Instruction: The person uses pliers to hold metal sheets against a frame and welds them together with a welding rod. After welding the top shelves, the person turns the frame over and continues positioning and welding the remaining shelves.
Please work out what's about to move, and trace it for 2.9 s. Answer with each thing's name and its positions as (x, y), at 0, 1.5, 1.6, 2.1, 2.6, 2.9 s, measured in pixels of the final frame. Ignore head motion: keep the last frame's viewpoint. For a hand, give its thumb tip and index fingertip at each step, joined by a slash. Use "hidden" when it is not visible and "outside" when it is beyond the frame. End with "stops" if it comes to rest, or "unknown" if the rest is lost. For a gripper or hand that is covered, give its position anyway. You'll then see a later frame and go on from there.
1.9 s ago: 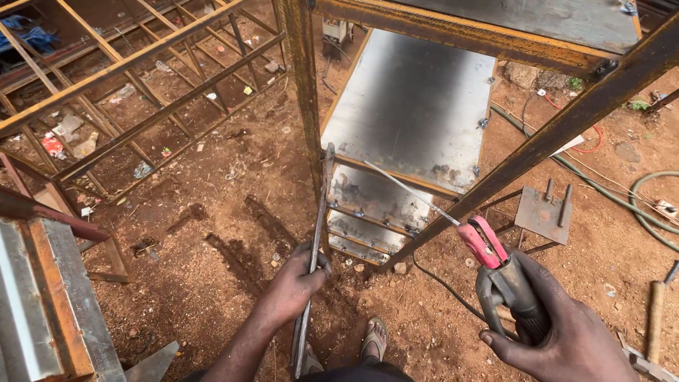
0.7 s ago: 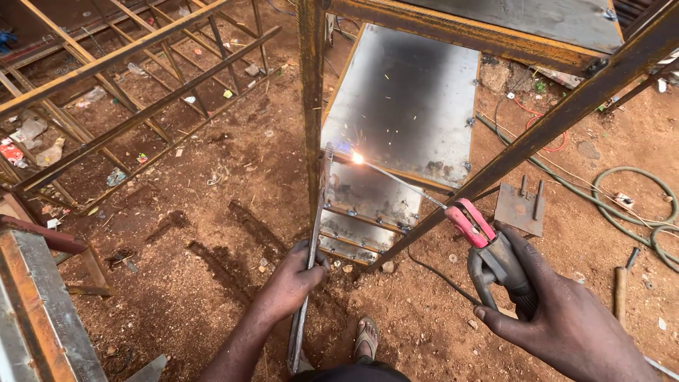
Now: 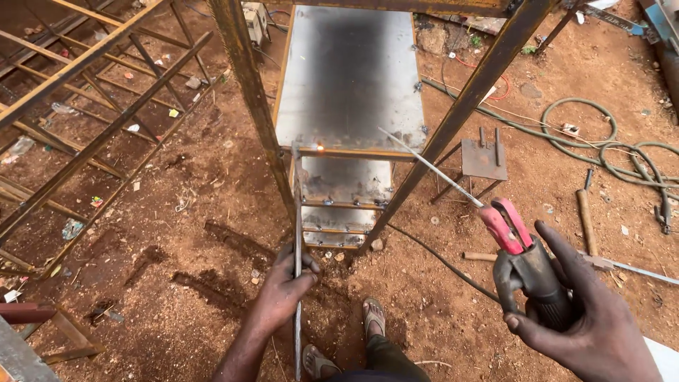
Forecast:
long-handled metal pliers: (298, 257) (339, 250) stops
red and black electrode holder with welding rod: (527, 258) (511, 245) (510, 245) (502, 245) (540, 255) (542, 254)
left hand: (311, 277)/(313, 271) (349, 271)/(352, 266) stops
right hand: (512, 316)/(548, 229) (502, 316)/(534, 240) (502, 317)/(532, 241) (496, 313)/(526, 238) (526, 328)/(572, 253) (525, 323)/(570, 248)

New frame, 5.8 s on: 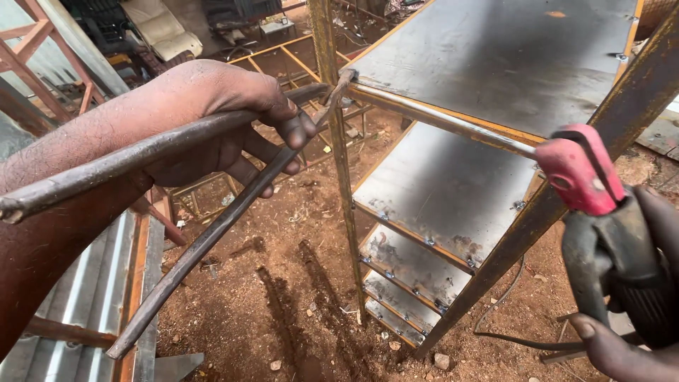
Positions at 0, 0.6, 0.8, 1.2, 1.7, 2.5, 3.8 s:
long-handled metal pliers: (217, 175) (242, 173) (249, 170) (241, 174) (238, 174) (244, 172) (270, 189)
red and black electrode holder with welding rod: (610, 223) (529, 177) (505, 184) (501, 177) (493, 181) (613, 231) outside
left hand: (279, 120)/(292, 137) (272, 108)/(279, 142) (281, 106)/(289, 139) (258, 114)/(267, 142) (256, 118)/(262, 140) (263, 114)/(268, 138) (315, 145)/(319, 160)
right hand: (570, 301)/(642, 189) (518, 272)/(555, 154) (508, 272)/(536, 150) (505, 271)/(529, 148) (494, 275)/(516, 149) (574, 328)/(647, 204) (662, 285)/outside

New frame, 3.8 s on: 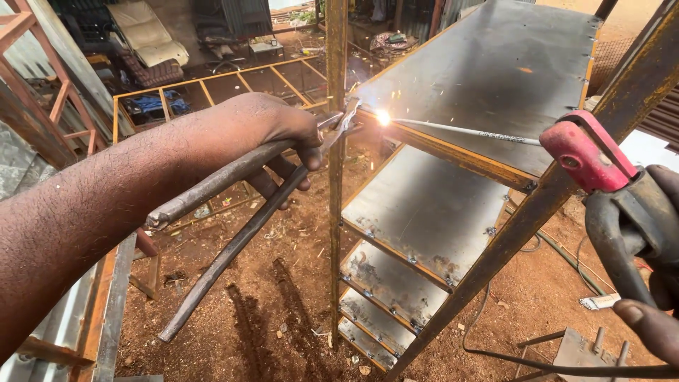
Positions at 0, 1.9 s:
long-handled metal pliers: (265, 186) (280, 191)
left hand: (312, 146)/(314, 161) (315, 151)/(319, 174)

